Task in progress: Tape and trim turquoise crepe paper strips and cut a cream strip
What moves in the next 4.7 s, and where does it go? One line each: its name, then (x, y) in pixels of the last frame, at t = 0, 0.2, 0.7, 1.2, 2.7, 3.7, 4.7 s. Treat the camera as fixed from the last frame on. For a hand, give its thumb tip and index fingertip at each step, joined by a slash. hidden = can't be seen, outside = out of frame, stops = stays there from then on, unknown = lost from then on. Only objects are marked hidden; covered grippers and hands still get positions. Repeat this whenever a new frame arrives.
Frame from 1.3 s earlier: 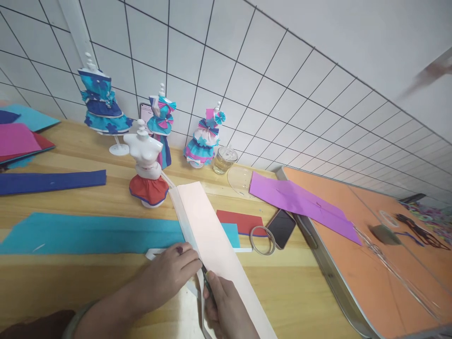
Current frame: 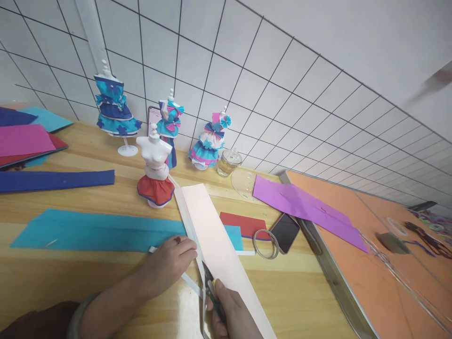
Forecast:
black thread snips: (211, 286) (210, 279) (207, 269) (206, 269) (206, 274) (204, 266) (201, 259)
narrow cream paper strip: (204, 301) (203, 302) (200, 298) (200, 297) (200, 296) (196, 293) (196, 291)
left hand: (186, 253)/(192, 265) (188, 253)/(193, 264) (188, 252)/(192, 264) (187, 253)/(191, 266) (183, 243)/(187, 255) stops
right hand: (218, 274)/(206, 307) (216, 267)/(206, 296) (213, 258)/(202, 286) (212, 259)/(202, 286) (210, 264)/(202, 292) (208, 253)/(200, 280) (206, 248)/(199, 274)

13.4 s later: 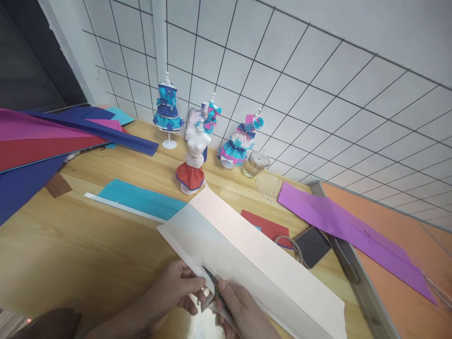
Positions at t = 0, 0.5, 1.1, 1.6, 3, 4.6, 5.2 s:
cream crepe paper sheet: (249, 267) (248, 266) (247, 266) (247, 267) (241, 267) (233, 264) (230, 261)
black thread snips: (218, 288) (216, 289) (214, 290) (216, 288) (202, 276) (193, 270) (188, 264)
narrow cream paper strip: (206, 302) (205, 303) (206, 303) (205, 300) (202, 301) (198, 299) (197, 294)
left hand: (214, 280)/(208, 278) (212, 280)/(205, 276) (211, 283)/(205, 278) (201, 263)/(195, 261) (197, 269)/(192, 264) (181, 259)/(178, 255) (179, 258)/(177, 254)
right hand: (218, 275)/(218, 310) (217, 275)/(218, 310) (213, 276)/(215, 311) (216, 276)/(217, 312) (200, 271)/(205, 306) (182, 290)/(188, 292) (190, 258)/(190, 289)

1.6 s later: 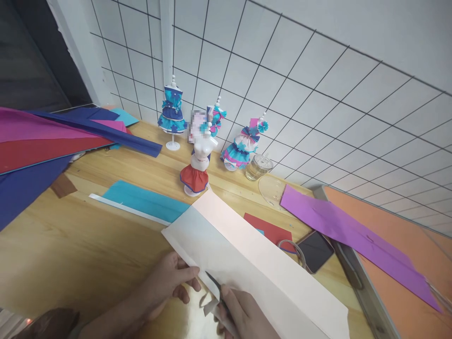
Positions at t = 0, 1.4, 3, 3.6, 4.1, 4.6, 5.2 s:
cream crepe paper sheet: (253, 272) (246, 271) (238, 268) (236, 266) (235, 266) stops
black thread snips: (221, 293) (207, 280) (198, 274) (193, 267) (191, 267) stops
narrow cream paper strip: (210, 305) (208, 306) (204, 304) (203, 299) (201, 297) (201, 294) (198, 299)
left hand: (207, 267)/(200, 264) (202, 273)/(197, 267) (186, 263)/(183, 258) (185, 261)/(181, 257) stops
right hand: (221, 281)/(222, 317) (205, 275)/(210, 311) (188, 294)/(192, 296) (195, 261)/(195, 293) (194, 261)/(193, 294) (193, 263)/(195, 297) (189, 264)/(194, 297)

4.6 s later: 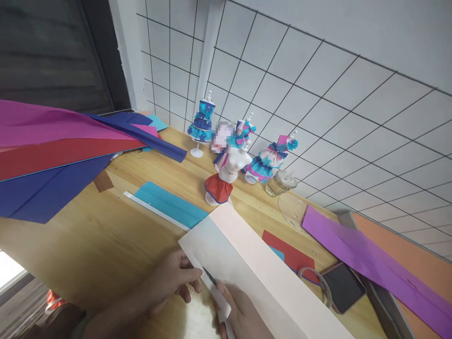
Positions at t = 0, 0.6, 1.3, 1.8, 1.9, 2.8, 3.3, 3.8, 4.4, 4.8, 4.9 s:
cream crepe paper sheet: (258, 285) (258, 284) (255, 282) (253, 280) (253, 280) (250, 276) (248, 273) (247, 272) (245, 270) stops
black thread snips: (213, 281) (213, 281) (205, 271) (202, 270) (202, 269) (196, 263) (196, 263) (192, 261) (190, 260) (186, 256) (186, 256)
narrow cream paper strip: (225, 312) (222, 316) (210, 305) (209, 305) (209, 305) (207, 305) (207, 304) (206, 303) (196, 285) stops
left hand: (208, 273)/(203, 267) (208, 272)/(202, 267) (208, 273)/(204, 266) (207, 274)/(203, 265) (206, 273)/(203, 264) (195, 260)/(194, 250) (194, 259)/(192, 251) (192, 259)/(194, 250) (189, 253)/(194, 244) (186, 255)/(190, 235) (186, 254)/(190, 234)
right hand: (217, 276)/(216, 312) (216, 277)/(216, 313) (209, 266)/(202, 299) (207, 266)/(202, 296) (208, 266)/(204, 295) (200, 258)/(201, 291) (200, 263)/(206, 289) (197, 258)/(201, 284) (194, 256)/(199, 284) (189, 253)/(193, 281) (188, 252)/(191, 279)

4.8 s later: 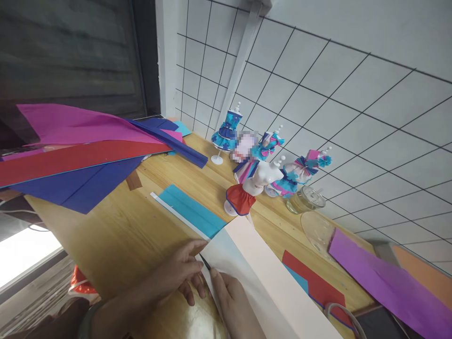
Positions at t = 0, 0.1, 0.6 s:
left hand: (207, 265)/(210, 244) (207, 264)/(209, 243) (208, 262)/(200, 236)

